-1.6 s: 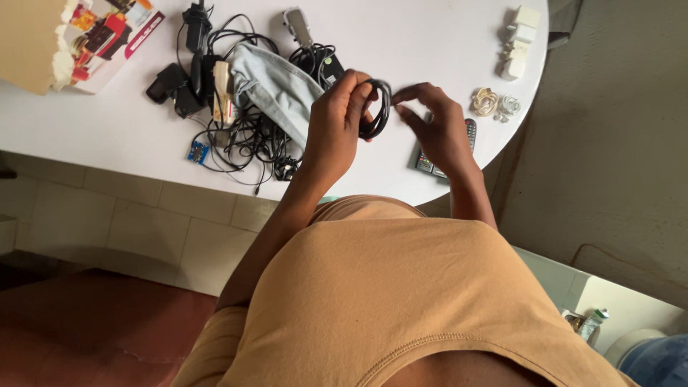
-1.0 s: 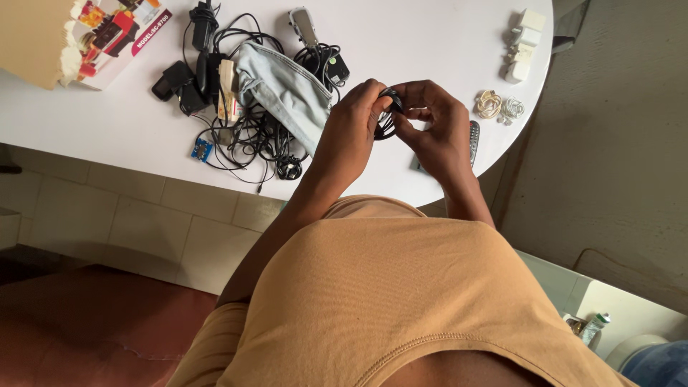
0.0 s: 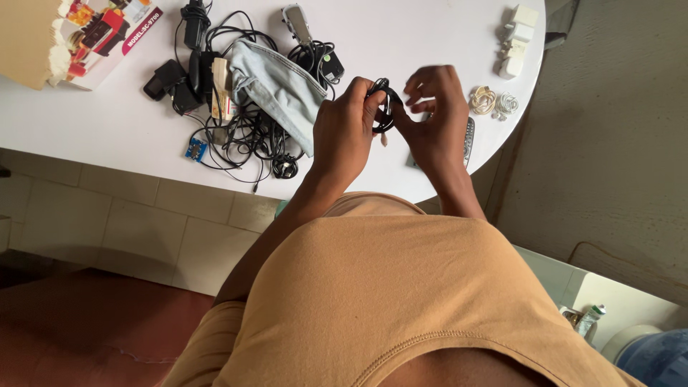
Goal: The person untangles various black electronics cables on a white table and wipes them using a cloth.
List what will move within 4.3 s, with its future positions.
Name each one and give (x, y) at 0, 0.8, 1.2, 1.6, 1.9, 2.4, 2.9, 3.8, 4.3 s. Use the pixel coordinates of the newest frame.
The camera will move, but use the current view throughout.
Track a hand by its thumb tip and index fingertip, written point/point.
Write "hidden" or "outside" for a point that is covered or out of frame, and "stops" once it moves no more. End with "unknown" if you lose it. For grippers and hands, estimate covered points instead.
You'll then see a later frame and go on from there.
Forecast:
small coiled black RCA cable: (384, 106) (393, 111) (392, 107) (396, 108) (394, 107) (389, 105) (393, 112) (382, 119) (377, 136)
left hand: (384, 92)/(379, 100) (390, 93)/(379, 90) (390, 105)/(379, 92) (390, 108)/(382, 94) (393, 118)/(385, 91) (392, 116)/(380, 93) (399, 123)/(388, 101) (379, 121)/(393, 92) (369, 144)/(381, 115)
right hand: (392, 99)/(412, 88) (425, 107)/(407, 115) (417, 97)/(412, 104) (424, 91)/(419, 98) (427, 93)/(421, 94) (408, 110)/(411, 99) (425, 108)/(422, 106) (408, 115)/(406, 100) (402, 116)/(398, 117)

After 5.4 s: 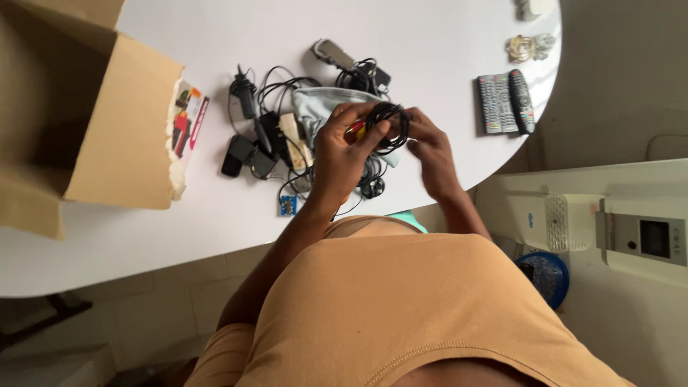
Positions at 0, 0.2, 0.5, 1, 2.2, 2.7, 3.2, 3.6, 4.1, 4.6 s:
left hand: (387, 127)/(382, 109) (391, 127)/(386, 110) (389, 134)/(386, 123) (382, 127)/(384, 119) (384, 127)/(383, 110) (391, 133)/(386, 114) (386, 125)/(386, 117) (380, 124)/(383, 117) (381, 123)/(379, 119) (375, 131)/(378, 129)
right hand: (398, 147)/(387, 129) (395, 135)/(388, 129) (397, 134)/(395, 134) (395, 133)/(408, 107) (420, 113)/(431, 90) (413, 127)/(409, 118) (405, 133)/(419, 128) (409, 128)/(420, 122) (400, 132)/(405, 121) (400, 139)/(399, 127)

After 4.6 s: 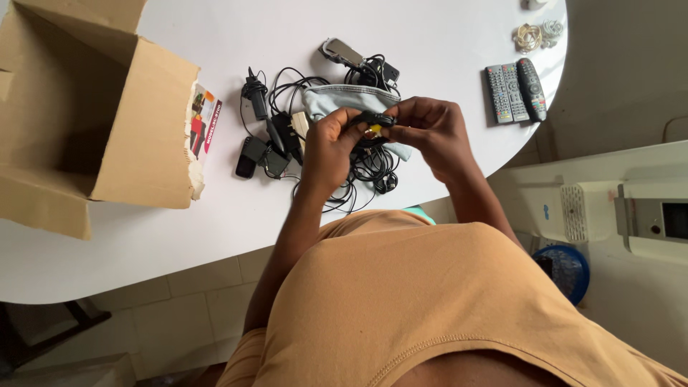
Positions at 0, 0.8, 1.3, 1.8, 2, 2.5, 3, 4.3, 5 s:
small coiled black RCA cable: (376, 125) (386, 122) (381, 122) (388, 121) (385, 128) (380, 125) (390, 120) (682, 160) (687, 69)
left hand: (365, 123)/(368, 121) (385, 129)/(382, 120) (379, 123)/(374, 113) (378, 130)/(374, 119) (366, 121)/(361, 118) (369, 115)/(378, 107) (386, 126)/(376, 101) (469, 212)/(460, 194) (607, 149)/(601, 128)
right hand: (389, 130)/(388, 118) (409, 111)/(401, 104) (392, 120)/(393, 106) (398, 115)/(398, 105) (394, 122)/(394, 111) (385, 114)/(390, 108) (402, 110)/(403, 101) (663, 170)/(671, 154) (667, 76)/(669, 68)

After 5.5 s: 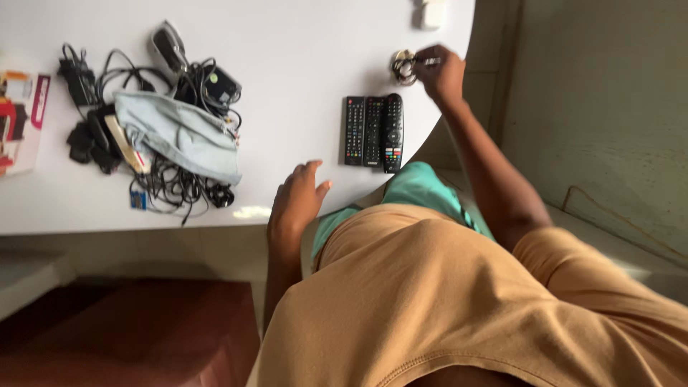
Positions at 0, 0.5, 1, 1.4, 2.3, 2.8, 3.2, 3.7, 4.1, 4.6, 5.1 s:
small coiled black RCA cable: (407, 67) (182, 141) stops
light blue-grey cloth: (178, 134) (178, 134) (178, 134) (178, 134) (204, 123) (210, 157) (144, 177) (94, 146) (73, 128) (6, 171) outside
long flat black RCA cable: hidden hidden hidden hidden hidden hidden hidden hidden hidden (168, 134) (200, 107)
left hand: (329, 182)/(317, 161) (322, 181)/(310, 161) (297, 186)/(288, 163) (213, 186)/(205, 169) (163, 131)/(160, 126) (154, 210)/(161, 184) (111, 182)/(101, 169) (95, 139)/(71, 120) (218, 152)/(203, 120) (114, 160)/(110, 153) (122, 216)/(127, 203)
right hand: (415, 67)/(420, 55) (388, 74)/(393, 60) (353, 63)/(348, 51) (269, 129)/(260, 123) (235, 188)/(236, 178) (227, 186)/(230, 165) (136, 204)/(153, 176) (175, 220)/(171, 208) (145, 198)/(138, 184) (251, 236)/(250, 224) (238, 103)/(230, 88)

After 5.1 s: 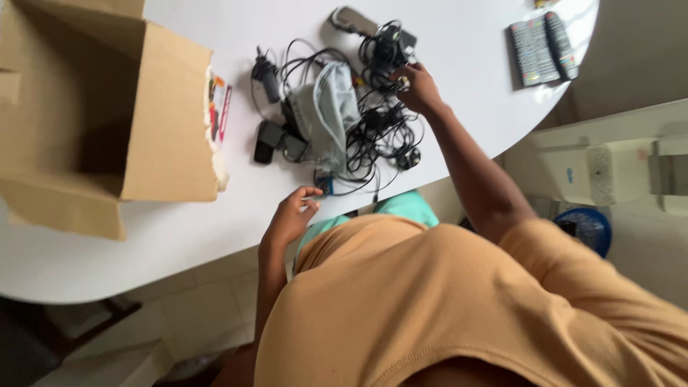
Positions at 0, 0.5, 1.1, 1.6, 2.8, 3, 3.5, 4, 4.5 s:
long flat black RCA cable: (382, 91) (372, 130) (338, 156) (317, 172) (313, 169) (277, 164) (378, 137) (317, 192) (293, 186)
left hand: (318, 205)/(319, 194) (354, 131)/(358, 128) (326, 150)/(331, 160) (287, 164)/(308, 169) (221, 157)/(225, 165) (144, 189)/(162, 205) (185, 188)/(194, 185) (314, 172)/(324, 149) (285, 192)/(291, 150)
right hand: (400, 91)/(394, 77) (387, 157)/(384, 135) (424, 172)/(416, 164) (345, 176)/(336, 166) (389, 170)/(383, 157) (355, 157)/(352, 137) (408, 116)/(414, 114) (364, 153)/(361, 148) (307, 223)/(302, 179)

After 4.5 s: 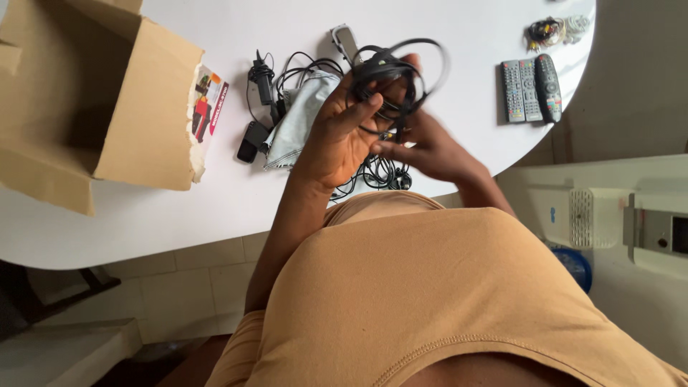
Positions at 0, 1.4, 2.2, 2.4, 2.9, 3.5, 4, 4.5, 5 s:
long flat black RCA cable: (392, 86) (371, 99) (346, 94) (367, 107) (312, 87) (307, 91) (327, 87) (286, 67) (249, 113)
left hand: (377, 98)/(385, 63) (379, 99)/(374, 90) (343, 100)/(341, 96) (373, 109)/(376, 104) (300, 83)/(309, 80) (296, 88)/(301, 84) (320, 86)/(324, 74) (265, 73)/(273, 73) (239, 107)/(238, 99)
right hand: (376, 148)/(377, 106) (400, 116)/(402, 134) (422, 92)/(424, 64) (384, 133)/(383, 104) (480, 111)/(487, 70) (524, 139)/(546, 95) (478, 124)/(508, 60) (463, 57)/(440, 60) (505, 68)/(512, 51)

